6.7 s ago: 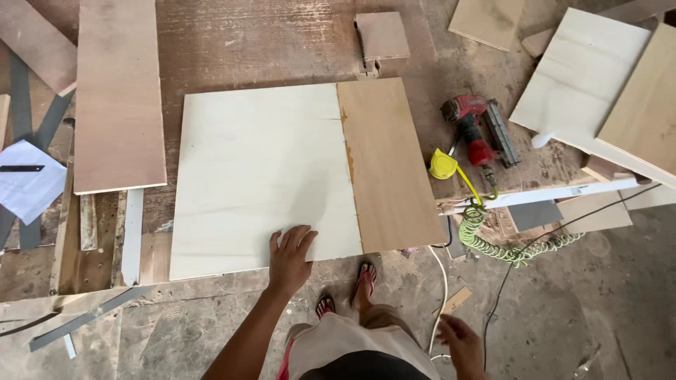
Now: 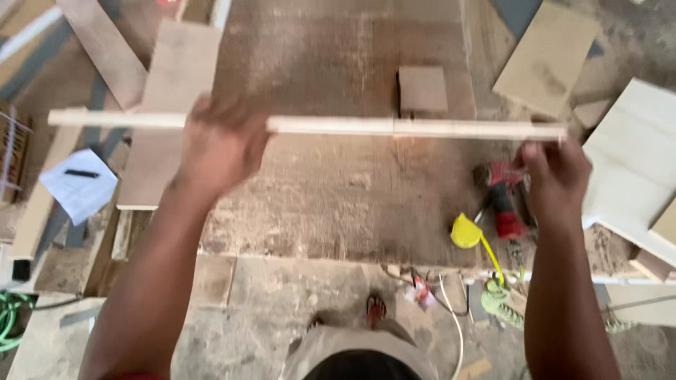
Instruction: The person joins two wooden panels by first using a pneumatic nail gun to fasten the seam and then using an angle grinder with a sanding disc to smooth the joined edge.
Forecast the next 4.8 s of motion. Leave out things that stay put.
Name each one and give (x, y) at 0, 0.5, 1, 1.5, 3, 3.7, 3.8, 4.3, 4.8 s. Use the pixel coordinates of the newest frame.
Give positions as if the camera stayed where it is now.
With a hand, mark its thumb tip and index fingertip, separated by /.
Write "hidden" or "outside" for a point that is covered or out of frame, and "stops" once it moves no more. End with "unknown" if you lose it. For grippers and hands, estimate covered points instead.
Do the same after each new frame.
joined white and tan plywood panel: (312, 127) (323, 77) (322, 71) (314, 107) (313, 194) (320, 210) (319, 211) (313, 208) (313, 208)
red pneumatic nail gun: (505, 198) (505, 198) (505, 198) (505, 198) (508, 181) (555, 195) (550, 198) (344, 89) (332, 100)
left hand: (269, 133)/(280, 114) (298, 37)/(269, 23) (301, 30)/(272, 15) unknown
right hand: (533, 148)/(529, 139) (531, 43)/(531, 55) (517, 51)/(516, 50) (489, 164)/(486, 174) (489, 213)/(511, 205) (543, 217)/(577, 204) (537, 216)/(565, 216) (364, 113)/(372, 126) (364, 116)/(366, 124)

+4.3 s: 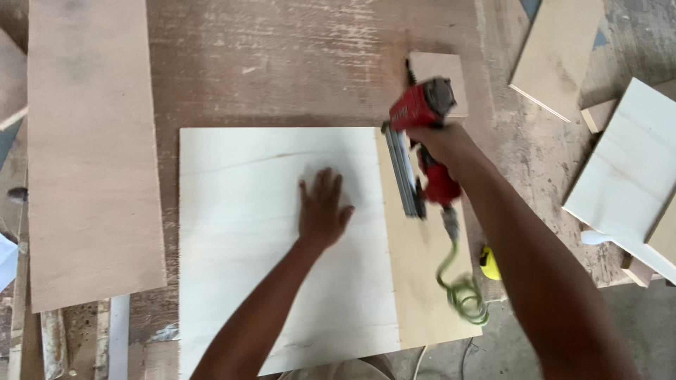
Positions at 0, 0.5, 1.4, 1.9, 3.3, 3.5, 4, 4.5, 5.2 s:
red pneumatic nail gun: (425, 142) (367, 131) (365, 126) (384, 148) (388, 196) (389, 195) (396, 216) (399, 250) (397, 257)
right hand: (407, 140)/(416, 157) (392, 132)/(395, 142) (387, 128)/(392, 137) (403, 142)/(411, 150) (403, 187)/(411, 197) (403, 188)/(410, 197) (411, 203)/(417, 214) (406, 236)/(414, 248) (412, 244)/(415, 256)

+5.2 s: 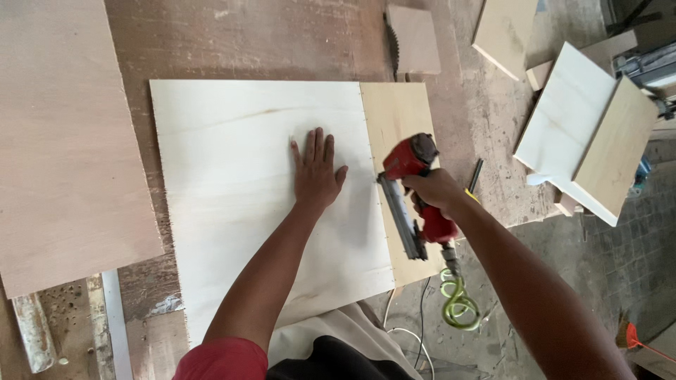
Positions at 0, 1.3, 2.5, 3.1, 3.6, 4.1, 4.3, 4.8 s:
joined white and tan plywood panel: (308, 194) (308, 194) (308, 194) (327, 187) (366, 186) (352, 193) (346, 195) (350, 198)
red pneumatic nail gun: (416, 194) (422, 237) (431, 269) (551, 236) (524, 236) (472, 304) (487, 310) (536, 268)
left hand: (347, 170)/(332, 141) (346, 171)/(331, 142) (347, 170)/(331, 141) (351, 224)/(343, 192) (382, 264)/(359, 229) (390, 291)/(372, 242) (389, 304)/(378, 248) (384, 298)/(386, 254)
right hand: (410, 189)/(413, 200) (408, 232)/(414, 245) (416, 270)/(424, 287) (540, 250)/(545, 253) (518, 241)/(521, 251) (460, 307)/(471, 323) (475, 318)/(487, 331) (531, 273)/(536, 283)

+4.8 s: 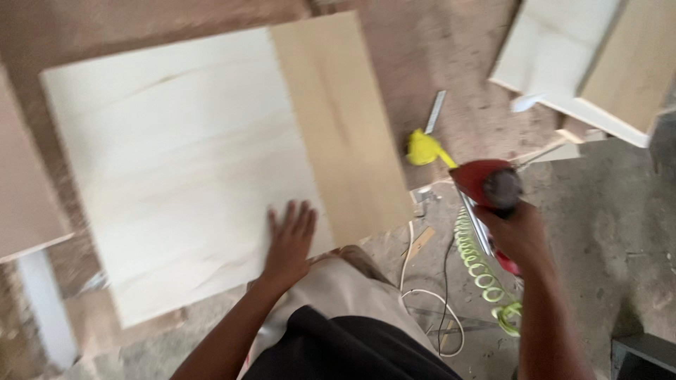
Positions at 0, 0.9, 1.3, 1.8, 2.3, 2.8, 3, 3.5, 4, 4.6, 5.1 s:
joined white and tan plywood panel: (232, 156) (267, 153) (262, 157) (256, 163) (259, 169) (239, 173) (246, 172) (250, 159) stops
red pneumatic nail gun: (491, 211) (468, 113) stops
small white glue bottle: (525, 102) (525, 102) (525, 102) (525, 102) (525, 102) (525, 102) (522, 102) (416, 189) (426, 228) (394, 225) (417, 229)
left hand: (327, 261)/(317, 214) (333, 260)/(326, 227) (313, 261)/(320, 261) (315, 251)/(329, 263) (319, 259)/(322, 266) (305, 258)/(305, 257) (300, 263)/(311, 267) (303, 269)/(306, 285) (323, 178)/(320, 174) (318, 187)/(314, 171) (311, 172)/(319, 174)
right hand: (481, 217)/(491, 229) (454, 158)/(462, 145) (384, 236)/(368, 239) (370, 239)/(362, 254) (370, 247)/(366, 256) (501, 129)/(527, 126) (528, 105)/(532, 105) (419, 203)/(425, 197) (428, 243)/(430, 234) (395, 239)/(397, 229) (417, 243)/(420, 233)

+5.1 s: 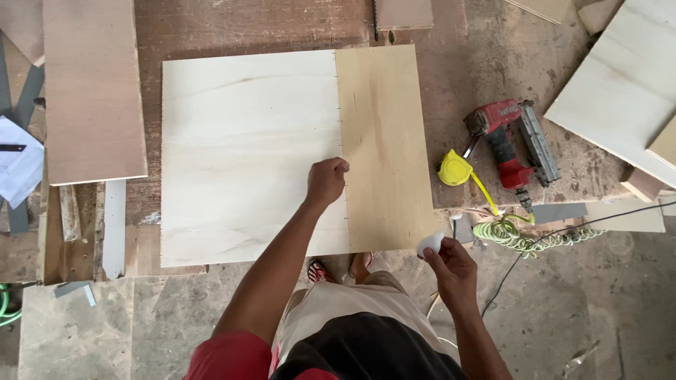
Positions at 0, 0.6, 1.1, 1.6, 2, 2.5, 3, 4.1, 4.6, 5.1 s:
small white glue bottle: (431, 244) (369, 246) (368, 253) (372, 262) (368, 230) (368, 227) (368, 207) (364, 180) (362, 158) (362, 148)
left hand: (341, 170)/(349, 174) (271, 320)/(275, 296) (277, 260)/(283, 265) stops
right hand: (428, 256)/(433, 248) (372, 259)/(373, 252) (369, 262)/(374, 260) (372, 273)/(376, 269) (369, 241)/(374, 237) (368, 236)/(373, 235) (370, 216)/(373, 214) (367, 186)/(369, 185) (364, 166)/(367, 166) (365, 157)/(367, 156)

